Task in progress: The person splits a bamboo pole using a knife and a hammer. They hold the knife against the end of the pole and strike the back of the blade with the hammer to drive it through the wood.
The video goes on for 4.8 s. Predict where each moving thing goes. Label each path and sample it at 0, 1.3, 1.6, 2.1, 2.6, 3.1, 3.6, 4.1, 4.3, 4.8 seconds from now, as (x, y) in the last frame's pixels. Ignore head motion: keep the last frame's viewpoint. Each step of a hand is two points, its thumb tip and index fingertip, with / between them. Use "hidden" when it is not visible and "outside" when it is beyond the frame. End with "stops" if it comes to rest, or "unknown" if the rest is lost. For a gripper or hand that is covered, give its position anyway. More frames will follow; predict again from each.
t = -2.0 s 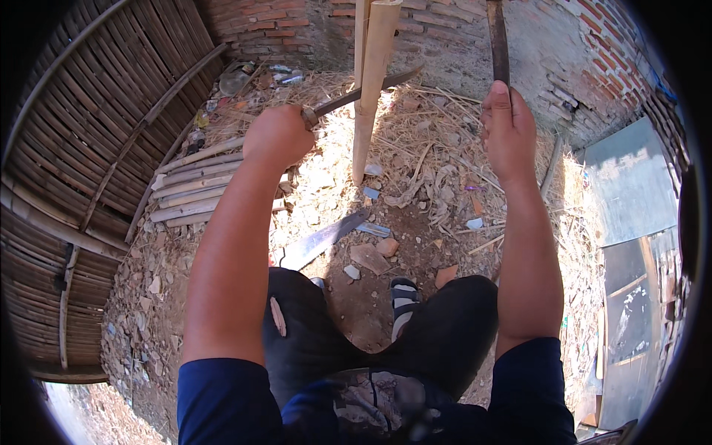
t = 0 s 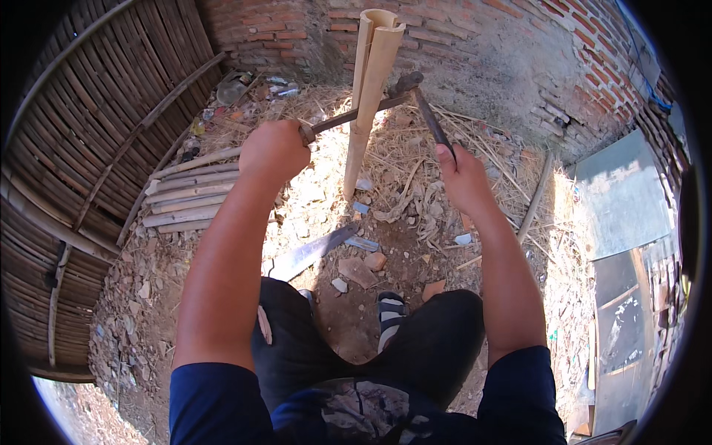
long dark-bladed knife: (339, 119) (327, 124) stops
hammer with dark handle: (429, 117) (492, 74) (450, 79) (452, 92) (470, 76) (469, 64) (484, 67) (473, 83) (428, 102) (443, 102)
partly split bamboo pole: (365, 108) (354, 115) (351, 111) (347, 111) (346, 114) stops
left hand: (298, 149)/(293, 142) (284, 152)/(281, 143) (283, 151)/(281, 142) (279, 152)/(277, 142) (281, 153)/(278, 143) (280, 154)/(277, 144) (286, 149)/(279, 141) (287, 145)/(281, 138) (280, 149)/(279, 137) (279, 148)/(279, 138)
right hand: (447, 139)/(453, 158) (476, 120)/(467, 141) (463, 115)/(465, 139) (466, 127)/(468, 152) (468, 119)/(464, 142) (465, 109)/(462, 135) (470, 113)/(462, 138) (452, 126)/(449, 149) (439, 132)/(439, 155) (443, 136)/(440, 153)

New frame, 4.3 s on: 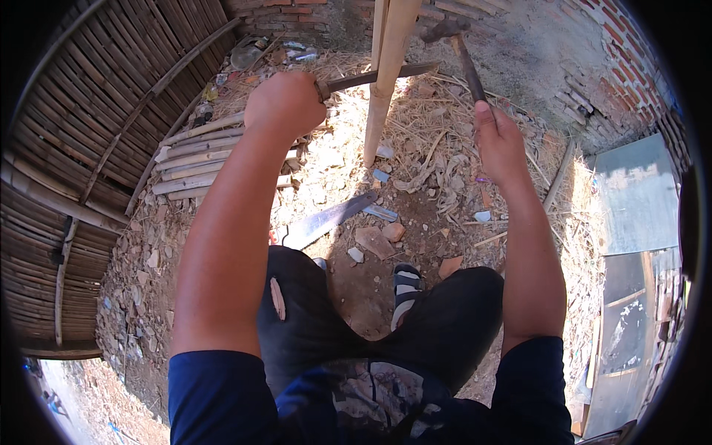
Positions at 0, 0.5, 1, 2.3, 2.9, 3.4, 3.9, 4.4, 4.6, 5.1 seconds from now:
long dark-bladed knife: (357, 80) (355, 80) (356, 82) (356, 81) (356, 82) (356, 77) (357, 74) (364, 74) (374, 73) (400, 82)
hammer with dark handle: (469, 69) (484, 72) (503, 48) (459, 81) (513, 59) (531, 57) (526, 64) (470, 133) (481, 151) (498, 157)
partly split bamboo pole: (384, 76) (382, 77) (383, 78) (382, 77) (383, 78) (381, 78) (383, 77) (388, 75) (401, 74) (424, 86)
left hand: (306, 105)/(304, 94) (305, 105)/(304, 94) (310, 103)/(302, 96) (308, 102)/(303, 93) (306, 103)/(304, 93) (307, 97)/(306, 88) (307, 96)/(305, 87) (319, 95)/(310, 83) (340, 98)/(317, 81) (365, 108)/(330, 91)
right hand: (480, 101)/(477, 126) (483, 107)/(477, 124) (504, 89)/(493, 112) (468, 110)/(469, 133) (506, 96)/(495, 119) (507, 96)/(492, 119) (495, 100)/(482, 122) (478, 168)/(460, 186) (489, 186)/(466, 199) (501, 192)/(479, 198)

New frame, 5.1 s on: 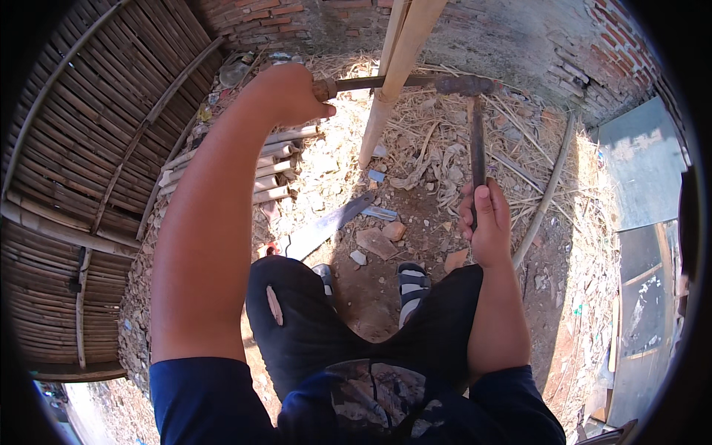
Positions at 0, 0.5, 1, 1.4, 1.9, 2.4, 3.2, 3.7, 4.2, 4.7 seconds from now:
long dark-bladed knife: (365, 82) (359, 84) (344, 80) (342, 78) (333, 82) (331, 84) (330, 84) (336, 87) (336, 86) (329, 92)
hammer with dark handle: (477, 145) (405, 118) (394, 101) (398, 103) (403, 82) (471, 56) (403, 83) (414, 67) (444, 71) (363, 129)
partly split bamboo pole: (390, 82) (393, 74) (367, 77) (366, 78) (355, 81) (353, 85) (351, 85) (357, 89) stops
left hand: (333, 116)/(298, 104) (327, 112)/(305, 104) (297, 111)/(285, 105) (297, 108)/(283, 100) (292, 109)/(275, 107) (286, 114)/(274, 113) (284, 115)/(276, 111) (289, 121)/(281, 114) (291, 115)/(282, 116) (285, 124)/(280, 121)
right hand: (483, 183)/(463, 191) (424, 161)/(424, 168) (411, 145)/(411, 156) (419, 142)/(413, 157) (415, 142)/(409, 157) (451, 127)/(431, 135) (407, 149)/(407, 154) (401, 140)/(404, 144) (403, 146)/(404, 149) (381, 161)/(389, 166)

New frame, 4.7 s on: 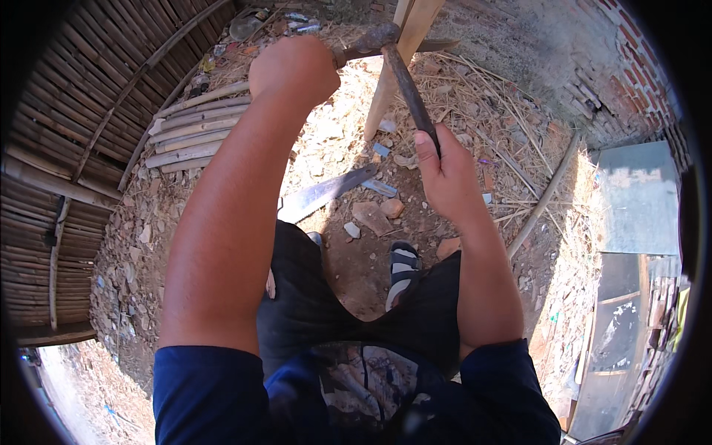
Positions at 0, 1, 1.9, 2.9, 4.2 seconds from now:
hammer with dark handle: (409, 92) (417, 69) (428, 66) (521, 49) (471, 40)
partly split bamboo pole: (400, 53) (387, 54) (387, 56) (386, 56) (378, 56)
left hand: (315, 73)/(307, 70) (307, 75)/(299, 72) (306, 77)/(302, 74) (307, 80)/(299, 74) (303, 86)/(300, 80)
right hand: (426, 128)/(426, 137) (426, 122)/(426, 131) (435, 121)/(433, 129) (474, 120)/(461, 116) (454, 109)/(441, 117)

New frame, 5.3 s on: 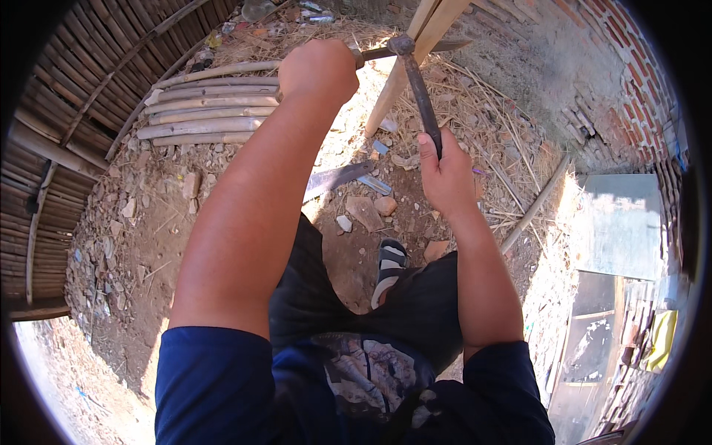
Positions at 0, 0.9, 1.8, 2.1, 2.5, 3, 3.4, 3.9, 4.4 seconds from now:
long dark-bladed knife: (385, 52) (375, 53) (367, 52) (385, 49) (390, 47) (394, 48) stops
hammer with dark handle: (421, 95) (412, 89) (408, 86) (529, 51) (518, 56) (506, 60) (524, 51) (517, 59) (482, 71)
partly split bamboo pole: (414, 52) (406, 49) (399, 49) (404, 52) (409, 53) (413, 52) (415, 50) stops
left hand: (336, 73)/(333, 69) (331, 77)/(327, 72) (321, 77)/(317, 72) (336, 73)/(331, 69) (340, 69)/(336, 66) (346, 68)/(340, 66) stops
right hand: (433, 133)/(437, 139) (422, 133)/(424, 148) (426, 124)/(429, 136) (491, 114)/(470, 123) (491, 108)/(470, 121) (468, 119)/(456, 132) (494, 108)/(471, 124) (476, 116)/(464, 128) (464, 115)/(454, 128)

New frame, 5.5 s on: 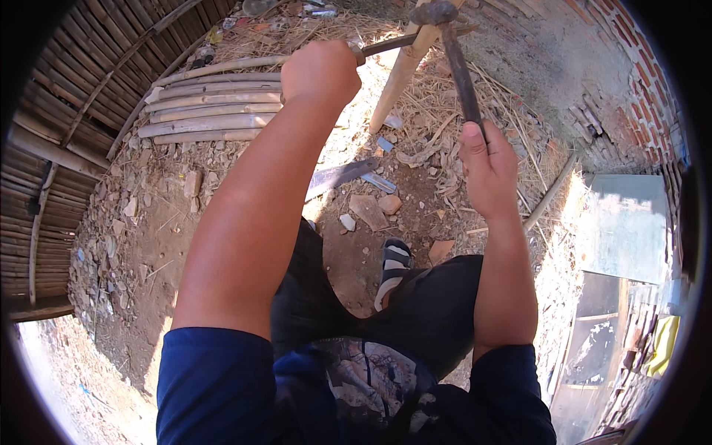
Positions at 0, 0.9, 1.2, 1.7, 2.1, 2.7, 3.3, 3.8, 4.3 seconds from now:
long dark-bladed knife: (394, 42) (383, 41) (382, 38) (394, 38) (410, 42) (421, 45) (423, 45) (416, 41) (422, 43)
hammer with dark handle: (461, 73) (541, 47) (533, 40) (550, 60) (552, 81) (581, 90) (533, 91) (545, 86) (559, 80)
partly split bamboo pole: (416, 46) (412, 40) (411, 36) (423, 38) (439, 44) (447, 51) (449, 50) (443, 47) (448, 50)
left hand: (342, 71)/(336, 66) (335, 67)/(328, 61) (336, 58)/(325, 52) (350, 57)/(333, 52) (365, 55)/(349, 48) (378, 50)/(360, 50) (378, 46)/(359, 49) (369, 55)/(355, 46) (379, 49)/(359, 49)
right hand: (466, 125)/(462, 139) (529, 89)/(515, 107) (537, 86)/(519, 106) (559, 104)/(524, 109) (550, 116)/(523, 122) (563, 123)/(533, 127) (544, 120)/(519, 131) (542, 123)/(518, 135) (552, 117)/(524, 130)

